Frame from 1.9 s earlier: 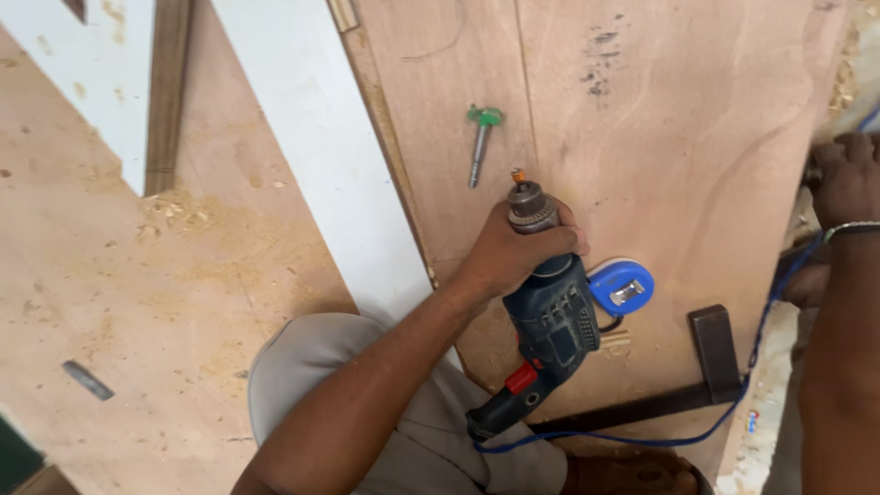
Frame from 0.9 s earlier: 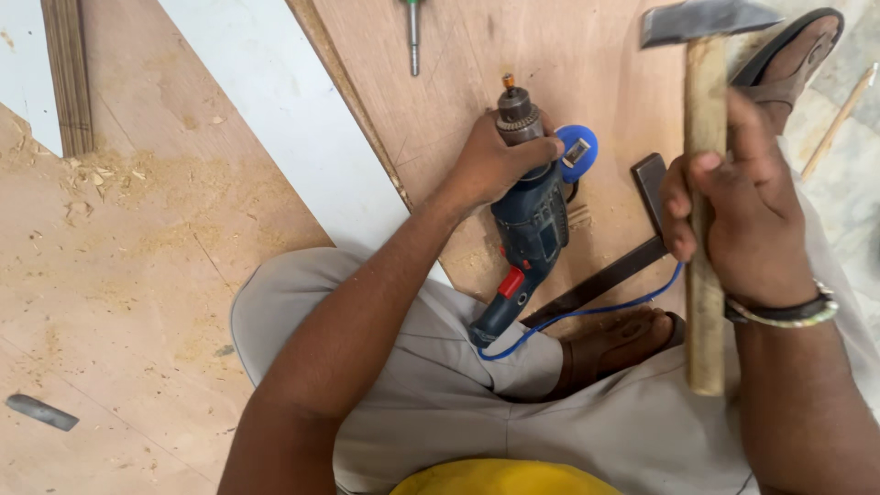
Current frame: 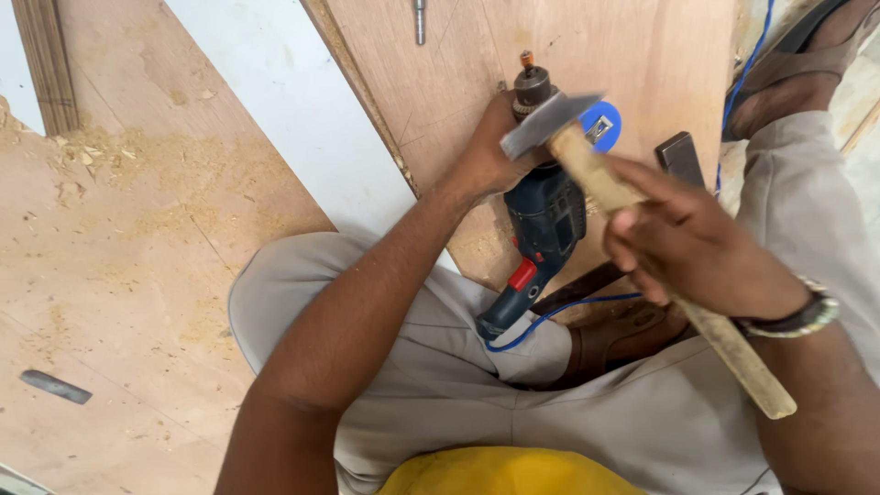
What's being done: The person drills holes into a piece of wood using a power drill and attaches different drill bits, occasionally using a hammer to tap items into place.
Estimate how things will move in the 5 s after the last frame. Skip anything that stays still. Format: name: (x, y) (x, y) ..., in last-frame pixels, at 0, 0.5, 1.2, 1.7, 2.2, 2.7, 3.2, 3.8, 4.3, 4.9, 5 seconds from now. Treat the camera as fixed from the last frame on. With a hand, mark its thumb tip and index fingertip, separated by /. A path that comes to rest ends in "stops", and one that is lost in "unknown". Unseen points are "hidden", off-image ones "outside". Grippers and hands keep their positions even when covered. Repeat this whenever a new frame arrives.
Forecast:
dark blue corded power drill: (545, 210) (543, 210) (545, 215) (549, 219) (553, 211) (551, 222) (557, 226) stops
wooden-handled hammer: (653, 250) (748, 163) (756, 171) (675, 251) (738, 186) (712, 232) (719, 250) (767, 202) (690, 275) (799, 201) (712, 259)
thin drill bit with orange collar: (527, 60) (526, 58) (527, 68) (527, 76) (537, 65) (533, 79) (547, 86) (543, 93) stops
left hand: (575, 141)/(571, 115) (578, 143)/(568, 121) (578, 154)/(569, 133) (587, 158)/(578, 136) (586, 160)/(573, 131) (581, 168)/(571, 129) (584, 179)/(585, 132) (572, 183)/(584, 139) (569, 189)/(585, 133) (571, 191)/(584, 144) (571, 192)/(583, 145)
right hand: (628, 209)/(604, 153) (725, 130)/(726, 59) (723, 143)/(723, 110) (653, 203)/(626, 143) (709, 173)/(693, 98) (670, 189)/(657, 130) (685, 211)/(667, 159) (724, 177)/(706, 155) (661, 212)/(641, 193) (756, 173)/(740, 159) (702, 199)/(687, 169)

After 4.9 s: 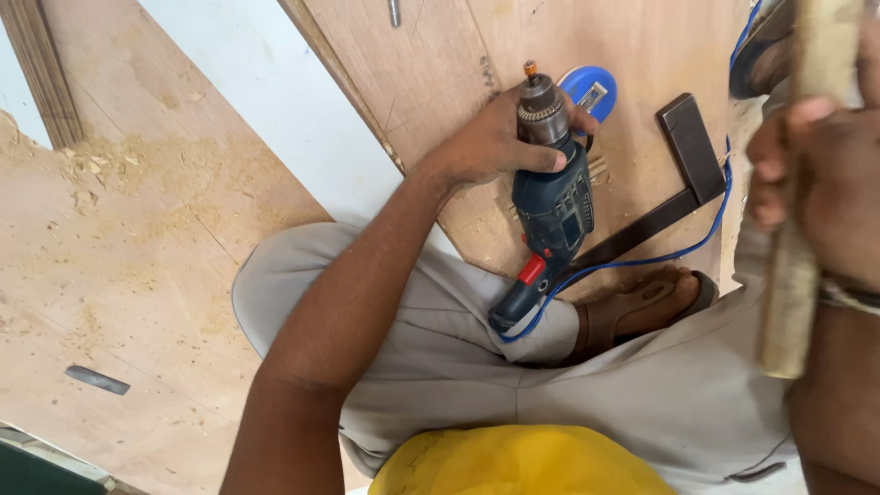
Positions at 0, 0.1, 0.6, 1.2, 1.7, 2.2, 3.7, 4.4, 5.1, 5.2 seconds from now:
dark blue corded power drill: (551, 208) (553, 205) (532, 201) (511, 197) (520, 179) (523, 176) (525, 177) (514, 187) (540, 280) (553, 283)
wooden-handled hammer: (808, 158) (713, 227) (656, 90) (628, 75) stops
thin drill bit with orange collar: (529, 69) (531, 68) (477, 52) outside outside outside (445, 8) (477, 10) (576, 238) (578, 260)
left hand: (561, 167)/(573, 116) (562, 167)/(572, 116) (557, 104)/(536, 104) (510, 129)/(495, 117) (535, 83)/(518, 79) (494, 62)/(484, 65) (493, 74)/(482, 80) (517, 84)/(501, 80) (585, 289)/(571, 261) (590, 306)/(580, 276)
right hand: (763, 131)/(747, 116) (704, 164)/(688, 132) (631, 63)/(652, 10) (580, 254)/(513, 234) (559, 229)/(518, 221) (548, 244)/(525, 201) (531, 231)/(533, 210) (558, 224)/(516, 220) (555, 261)/(569, 211) (614, 274)/(628, 222)

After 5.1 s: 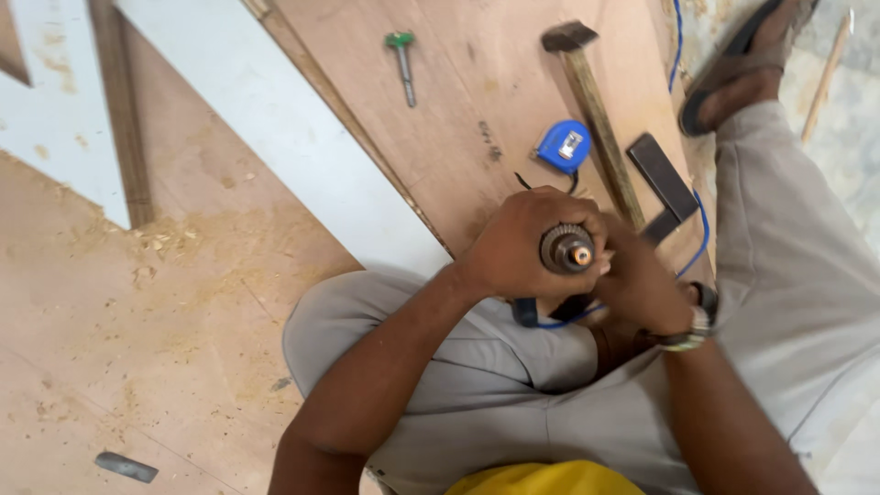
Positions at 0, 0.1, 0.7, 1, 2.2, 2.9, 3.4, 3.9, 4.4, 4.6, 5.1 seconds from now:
dark blue corded power drill: (564, 268) (574, 270) (583, 272) (581, 269) (581, 272) (606, 272) (601, 289) (592, 264) (547, 234) (549, 267) (578, 293)
thin drill bit with orange collar: (582, 256) (588, 274) (653, 271) (638, 273) (518, 131) stops
left hand: (601, 269)/(586, 248) (607, 285)/(595, 260) (614, 286)/(608, 266) (615, 287)/(606, 266) (588, 305)/(601, 244) (611, 275)/(608, 229) (585, 295)/(599, 250) (573, 291)/(588, 240) (600, 204)/(581, 189) (605, 262)/(587, 248) (617, 337)/(609, 311)
right hand: (569, 269)/(573, 226) (621, 258)/(623, 215) (747, 284)/(744, 260) (723, 275)/(714, 256) (566, 298)/(601, 239) (562, 299)/(563, 268) (583, 318)/(600, 277) (559, 309)/(566, 267) (550, 270)/(552, 237) (519, 285)/(518, 275) (539, 303)/(534, 301)

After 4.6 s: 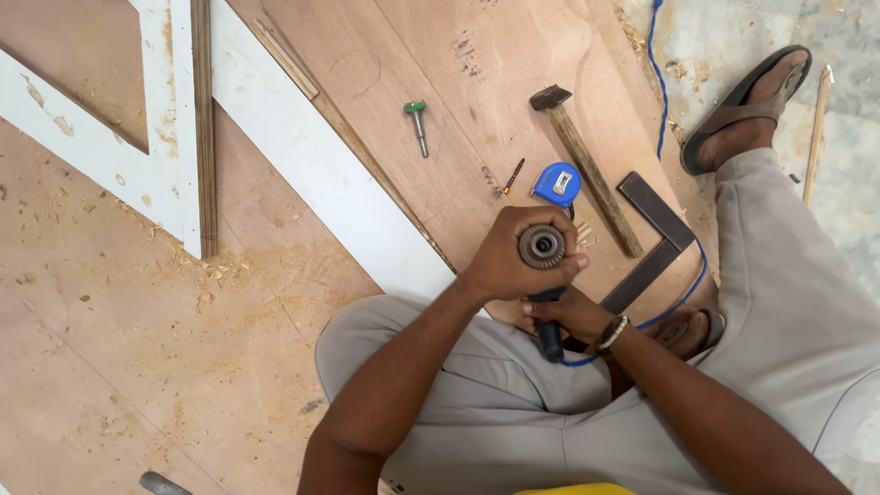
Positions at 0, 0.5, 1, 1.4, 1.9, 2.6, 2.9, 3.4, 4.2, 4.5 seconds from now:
dark blue corded power drill: (545, 282) (573, 305) (528, 245) (530, 239) (523, 238) (531, 273) (530, 274) (530, 275) (521, 267) (518, 259)
left hand: (578, 260)/(563, 250) (593, 323)/(585, 302) (527, 203)/(504, 197) (516, 198)/(494, 189) (513, 198)/(489, 191) (564, 240)/(539, 234) (560, 242)/(537, 237) (561, 243)/(539, 235) (547, 224)/(527, 219) (537, 215)/(518, 210)
right hand: (525, 308)/(525, 301) (546, 326)/(541, 326) (572, 269)/(531, 273) (586, 275)/(538, 266) (579, 274)/(534, 271) (520, 305)/(523, 304) (519, 304)/(518, 302) (519, 305)/(519, 301) (546, 293)/(516, 291) (551, 285)/(512, 289)

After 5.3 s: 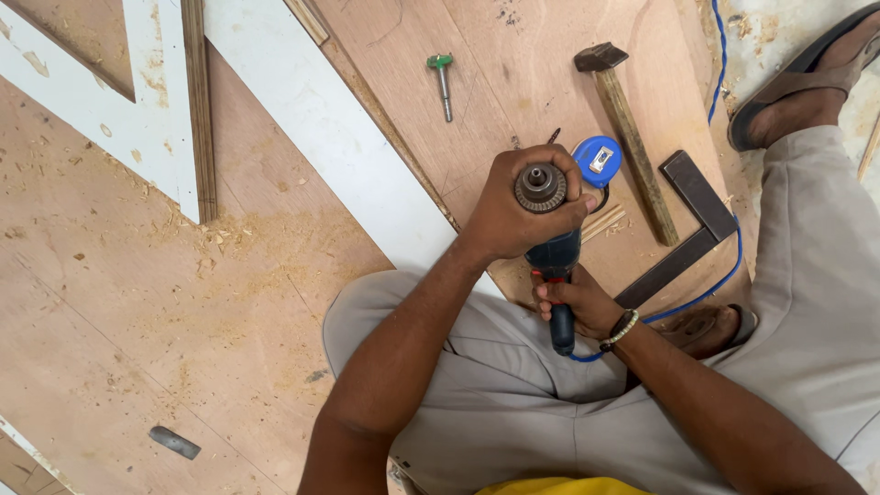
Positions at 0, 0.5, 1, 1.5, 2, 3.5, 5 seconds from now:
left hand: (593, 206)/(571, 198) (591, 204)/(571, 196) (590, 205)/(571, 196) (586, 205)/(565, 194) (575, 209)/(548, 198) (564, 167)/(546, 169) (594, 193)/(578, 192)
right hand: (539, 289)/(535, 275) (537, 290)/(533, 279) (538, 291)/(533, 278) (593, 265)/(540, 261) (603, 267)/(548, 266) (542, 280)/(553, 244) (555, 290)/(555, 268)

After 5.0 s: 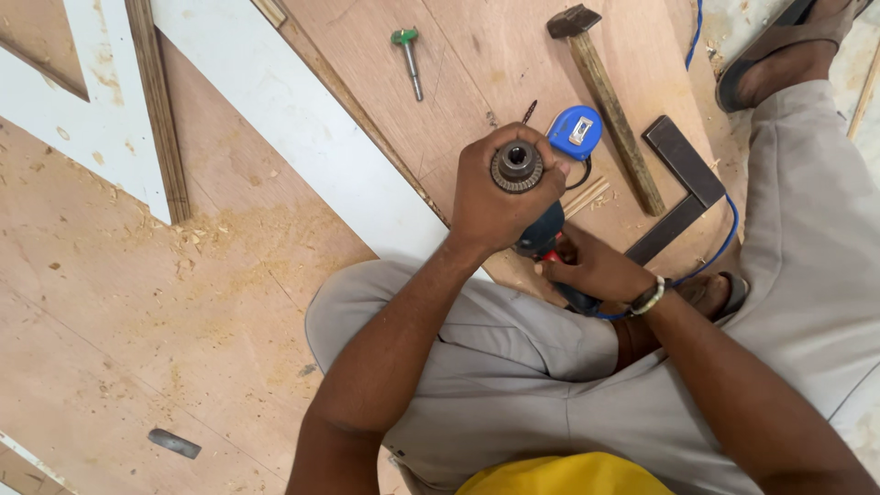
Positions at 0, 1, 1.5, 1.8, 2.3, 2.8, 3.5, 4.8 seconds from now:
left hand: (565, 166)/(548, 166) (572, 179)/(555, 174) (572, 179)/(556, 174) (572, 179)/(556, 174) (572, 177)/(558, 174) (555, 156)/(540, 153) (550, 157)/(536, 153) (545, 152)/(533, 149)
right hand: (537, 269)/(537, 247) (528, 278)/(531, 275) (527, 279)/(528, 274) (527, 279)/(529, 277) (527, 279)/(528, 278) (552, 248)/(525, 269) (548, 239)/(516, 255) (520, 272)/(524, 264)

